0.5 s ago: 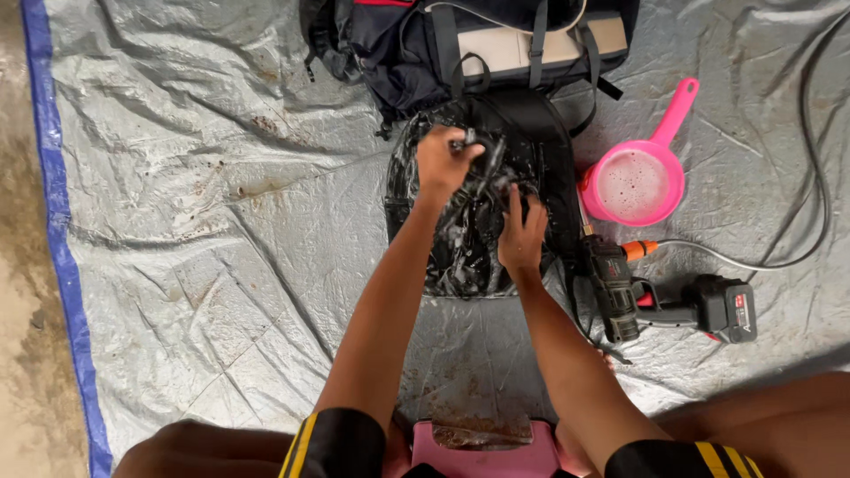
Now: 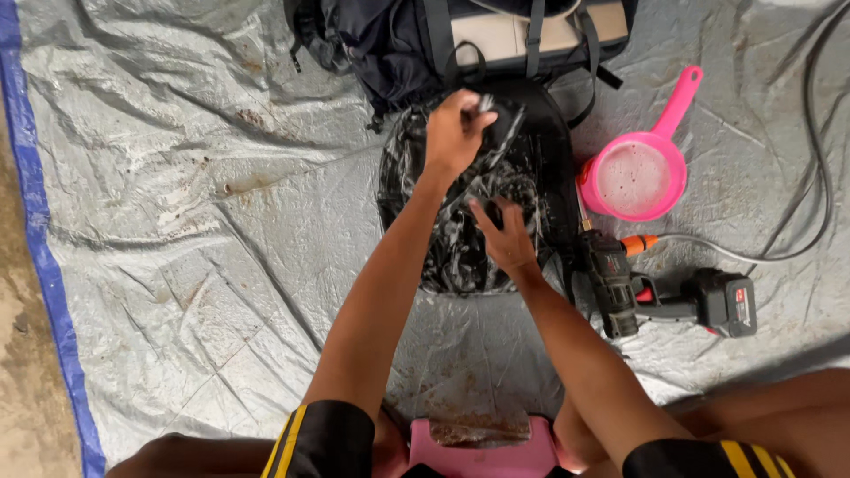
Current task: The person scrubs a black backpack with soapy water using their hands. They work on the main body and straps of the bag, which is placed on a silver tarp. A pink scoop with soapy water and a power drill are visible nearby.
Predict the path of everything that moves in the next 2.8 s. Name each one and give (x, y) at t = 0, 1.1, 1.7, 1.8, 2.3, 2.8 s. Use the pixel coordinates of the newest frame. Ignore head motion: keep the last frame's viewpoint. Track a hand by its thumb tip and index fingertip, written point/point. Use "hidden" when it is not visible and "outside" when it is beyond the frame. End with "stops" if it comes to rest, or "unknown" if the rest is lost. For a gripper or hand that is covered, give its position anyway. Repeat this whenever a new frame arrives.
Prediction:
left hand: (497, 113)/(477, 106) (438, 201)/(434, 200) (462, 209)/(446, 199) (465, 205)/(455, 205) (461, 193)/(453, 195) (463, 189)/(455, 191)
right hand: (477, 222)/(470, 197) (483, 211)/(482, 183) (481, 214)/(482, 187) (481, 213)/(483, 188) (497, 223)/(504, 192) (507, 142)/(504, 149)

